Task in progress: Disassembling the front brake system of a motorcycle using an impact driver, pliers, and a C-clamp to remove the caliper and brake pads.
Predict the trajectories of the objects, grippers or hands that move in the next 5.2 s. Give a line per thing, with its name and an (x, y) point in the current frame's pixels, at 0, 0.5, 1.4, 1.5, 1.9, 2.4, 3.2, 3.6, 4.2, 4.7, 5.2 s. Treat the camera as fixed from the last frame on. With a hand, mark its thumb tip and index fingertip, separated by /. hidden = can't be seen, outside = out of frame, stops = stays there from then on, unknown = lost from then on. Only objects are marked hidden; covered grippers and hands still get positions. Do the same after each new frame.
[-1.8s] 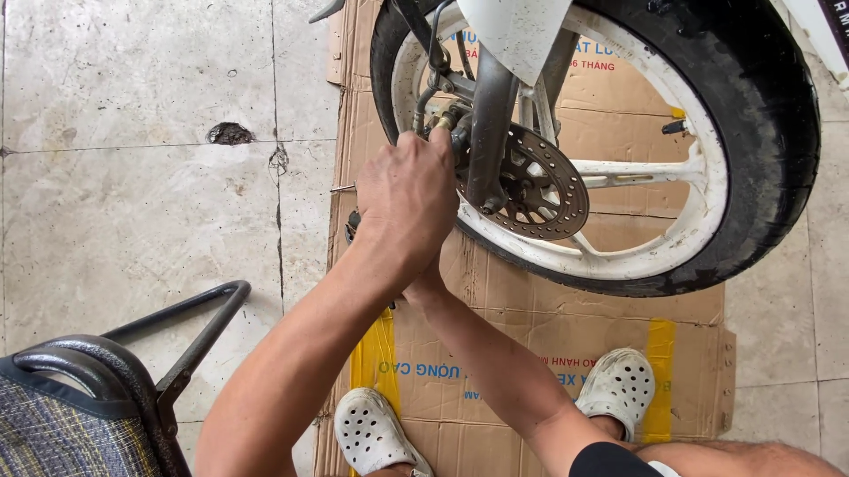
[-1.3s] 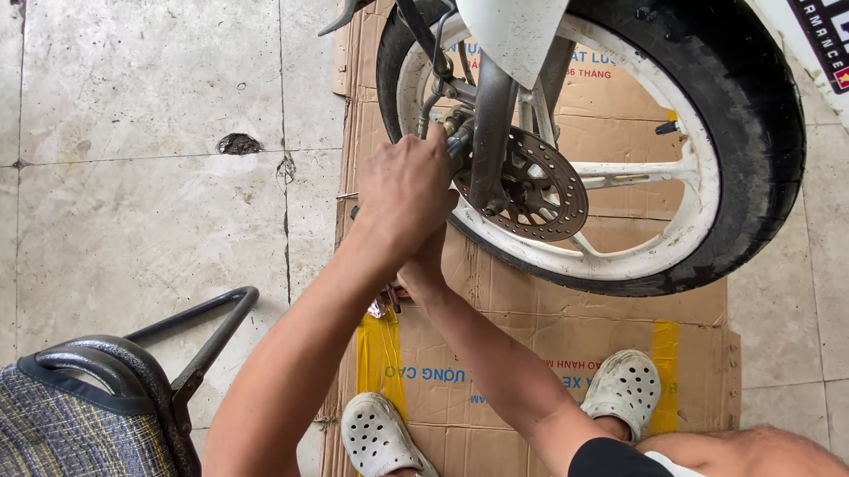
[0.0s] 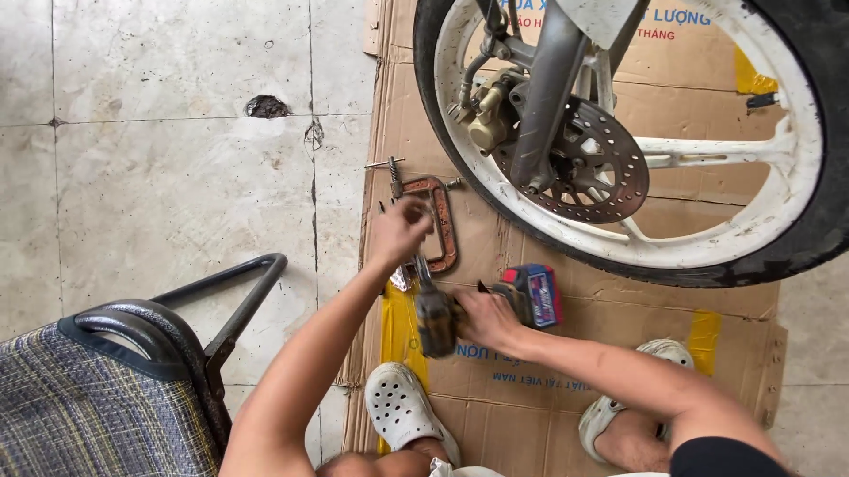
yellow impact driver with blue battery: (480, 310) (543, 341) stops
red-handled pliers: (385, 215) (385, 215) (385, 215) (385, 215) (385, 215) (391, 243) (402, 203) (443, 203) (447, 158) (382, 133) (429, 143)
brass-colored brake caliper: (488, 117) (488, 117) (493, 105) (494, 103) (481, 105) (472, 101) (476, 108) (483, 107) (482, 100) (476, 98) (473, 94)
short steel bolt: hidden (477, 240) (474, 218) stops
left hand: (432, 220)/(431, 208) (446, 190)/(430, 161) (502, 131)/(471, 76) (497, 118)/(474, 76) (502, 128)/(501, 95) (502, 118)/(507, 91) (503, 122)/(501, 102) (506, 119)/(506, 101) (502, 121)/(492, 102) (500, 118)/(495, 106) (495, 118)/(486, 102)
right hand: (460, 326)/(454, 300) (496, 312)/(496, 301) (482, 238)/(481, 225) (474, 255)/(477, 247) (444, 268)/(432, 257) (404, 271)/(421, 275) (443, 251)/(456, 236) (463, 252)/(477, 233) (450, 251)/(466, 231) (456, 235)/(469, 210) (497, 251)/(490, 214)

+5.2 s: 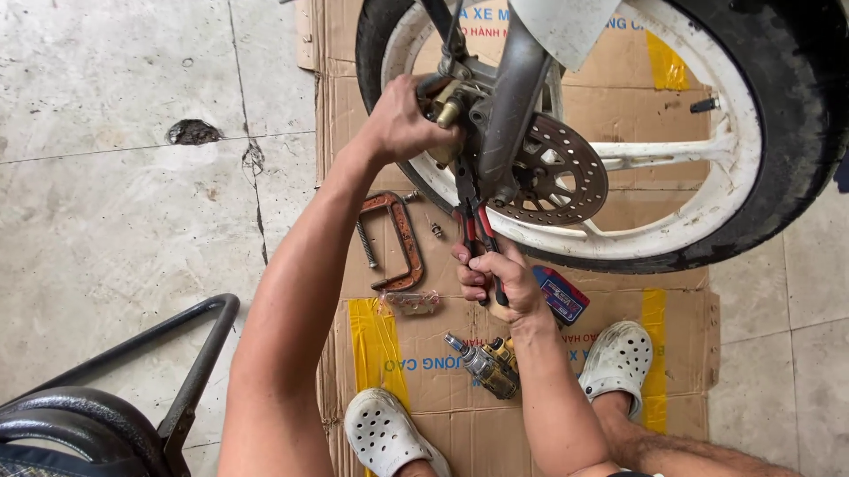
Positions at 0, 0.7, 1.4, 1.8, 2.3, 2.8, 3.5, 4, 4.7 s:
red-handled pliers: (474, 219) (475, 228) (480, 228) (494, 222) (476, 232) (483, 222) (455, 179) (445, 191) (473, 214)
brass-colored brake caliper: (448, 119) (448, 119) (446, 118) (411, 113) (423, 129) (442, 126) (449, 121) stops
left hand: (454, 132)/(443, 116) (459, 129)/(433, 69) (457, 131)/(445, 111) (416, 125)/(389, 119) (443, 141)/(411, 126) (450, 155)/(420, 122) (458, 142)/(434, 117) (461, 140)/(445, 112) (456, 136)/(445, 98)
right hand: (472, 265)/(459, 228) (461, 263)/(455, 218) (463, 277)/(459, 234) (456, 272)/(455, 241) (442, 275)/(442, 247) (463, 273)/(459, 241) (417, 187)/(432, 194) (403, 203)/(424, 203) (452, 258)/(460, 228)

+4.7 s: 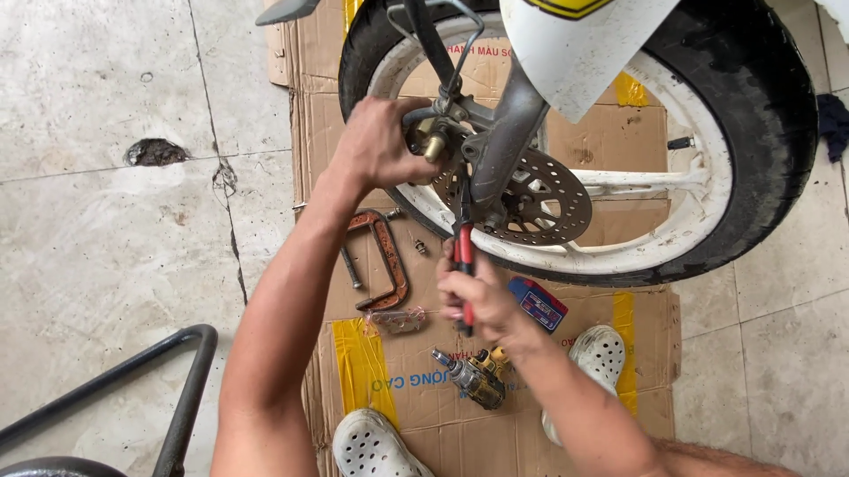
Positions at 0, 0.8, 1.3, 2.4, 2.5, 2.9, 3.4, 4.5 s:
red-handled pliers: (464, 245) (443, 276) (451, 274) (466, 293) (463, 291) (471, 295) (471, 296) (462, 332)
brass-colored brake caliper: (435, 146) (424, 212) (440, 225) (408, 212) (410, 216) (413, 217) (435, 210) (406, 193)
left hand: (442, 166)/(429, 127) (435, 208)/(444, 187) (443, 193)/(459, 201) (387, 183)/(440, 180) (391, 179)/(438, 185) (396, 179)/(435, 188) (402, 205)/(432, 162) (372, 221)/(416, 162)
right hand: (440, 284)/(446, 253) (443, 295)/(449, 267) (448, 274)/(447, 260) (482, 324)/(464, 311) (482, 324)/(461, 313) (496, 328)/(471, 327) (494, 327)/(492, 338) (490, 391)/(462, 374)

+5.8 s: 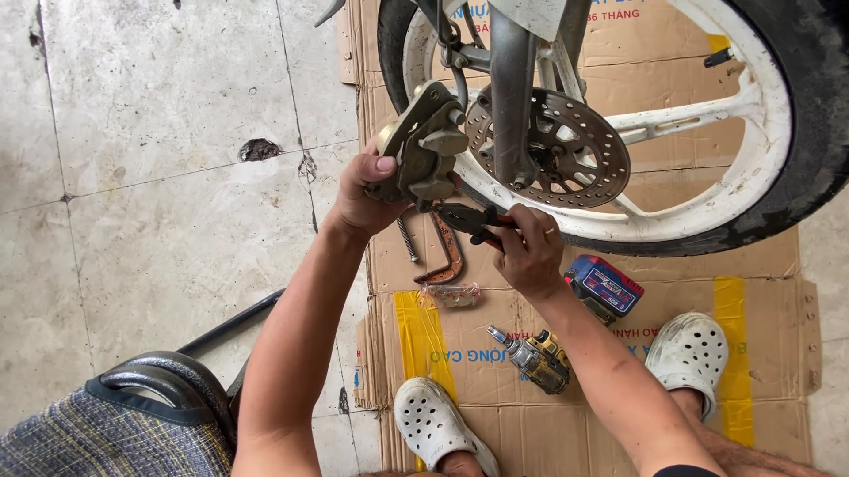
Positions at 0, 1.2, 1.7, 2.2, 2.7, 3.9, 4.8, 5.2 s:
red-handled pliers: (483, 224) (558, 219) (479, 229) (475, 227) (473, 220) (501, 264) (490, 251) (469, 269)
brass-colored brake caliper: (422, 146) (406, 128) (411, 133) (413, 138) (415, 104) (408, 97) (431, 115) (448, 125)
left hand: (393, 166)/(415, 137) (383, 161)/(426, 92) (380, 142)/(427, 105) (388, 136)/(432, 113) (416, 157)/(400, 82) (369, 73)/(424, 68) (444, 140)/(436, 90) (486, 176)/(454, 99)
right hand: (492, 229)/(499, 231) (559, 234)/(549, 238) (492, 241)/(487, 228) (489, 239)/(485, 236) (468, 234)/(479, 208) (514, 280)/(510, 262) (512, 282)/(505, 262) (488, 320)/(469, 306)

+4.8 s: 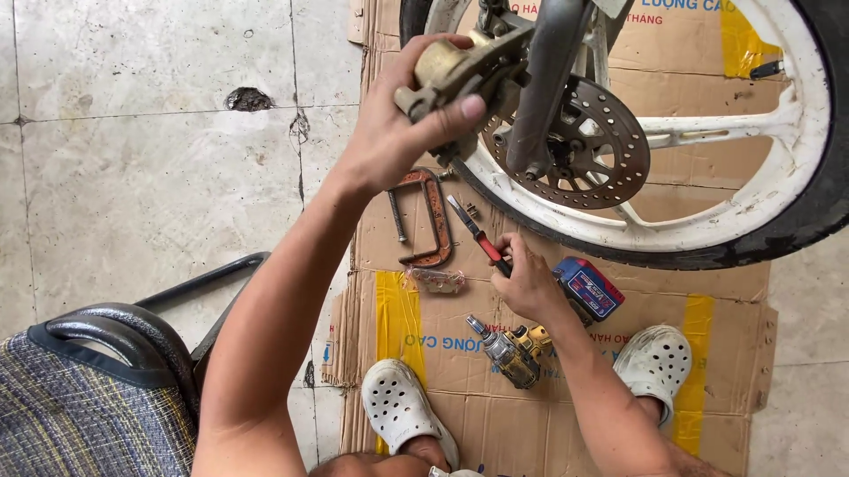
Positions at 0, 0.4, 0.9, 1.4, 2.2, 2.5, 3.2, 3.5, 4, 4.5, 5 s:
red-handled pliers: (483, 241) (464, 256) (475, 246) (528, 232) (550, 198) (531, 168) (536, 157) (535, 158) (532, 157) (531, 155) (525, 159)
brass-colored brake caliper: (464, 82) (480, 97) (479, 81) (485, 83) (489, 139) (480, 146) (475, 143) stops
left hand: (478, 111)/(471, 57) (514, 157)/(490, 70) (504, 107)/(484, 50) (481, 94)/(483, 52) (451, 202)/(499, 94) (425, 173)/(462, 92) (441, 176)/(423, 183) (433, 180)/(427, 176) (426, 169)/(418, 189) (415, 176)/(406, 179) (409, 241)/(390, 234)
right hand: (500, 275)/(496, 255) (476, 310)/(460, 293) (471, 292)/(457, 262) (519, 271)/(519, 270) (515, 245)/(526, 252) (500, 198)/(503, 200) (476, 183)/(498, 199) (472, 186)/(499, 199) (480, 182)/(503, 198) (481, 180)/(501, 195) (477, 180)/(493, 198)

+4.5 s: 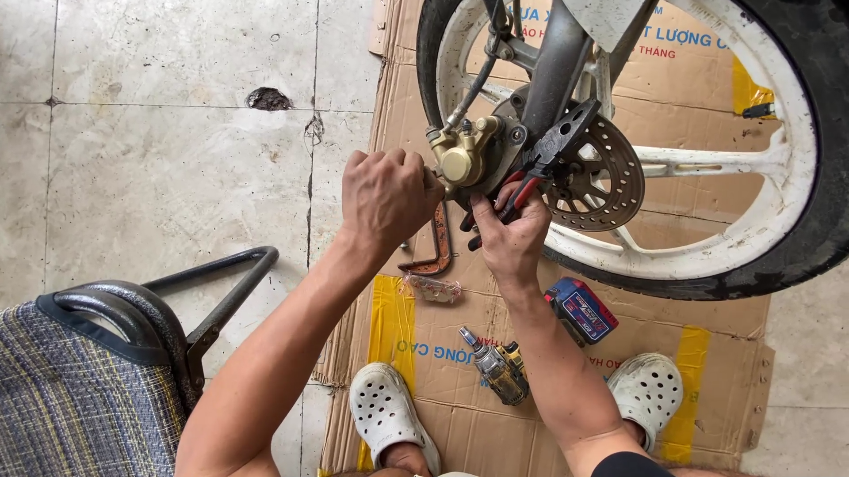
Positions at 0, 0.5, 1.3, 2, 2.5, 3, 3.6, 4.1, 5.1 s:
red-handled pliers: (535, 172) (528, 176) (528, 183) (532, 179) (532, 176) (532, 179) (529, 187) (519, 204) (468, 239)
brass-colored brake caliper: (474, 159) (476, 155) (471, 151) (459, 152) (460, 155) (455, 152) (459, 153) (465, 156) (455, 144)
worn brake pad: hidden hidden hidden hidden hidden hidden hidden (450, 217) (435, 229)
left hand: (421, 182)/(412, 185) (411, 246)/(394, 238) (490, 198)/(463, 120) (469, 166)/(452, 108) (468, 171)/(447, 103) (463, 167)/(442, 108) (472, 163)/(438, 114) (474, 164)/(444, 118) (450, 141)/(455, 111)
right hand: (484, 192)/(503, 208) (480, 192)/(495, 211) (466, 205)/(487, 227) (464, 194)/(497, 212) (470, 186)/(490, 207) (467, 179)/(487, 208) (475, 191)/(488, 207) (476, 203)/(484, 222) (476, 259)/(479, 259)

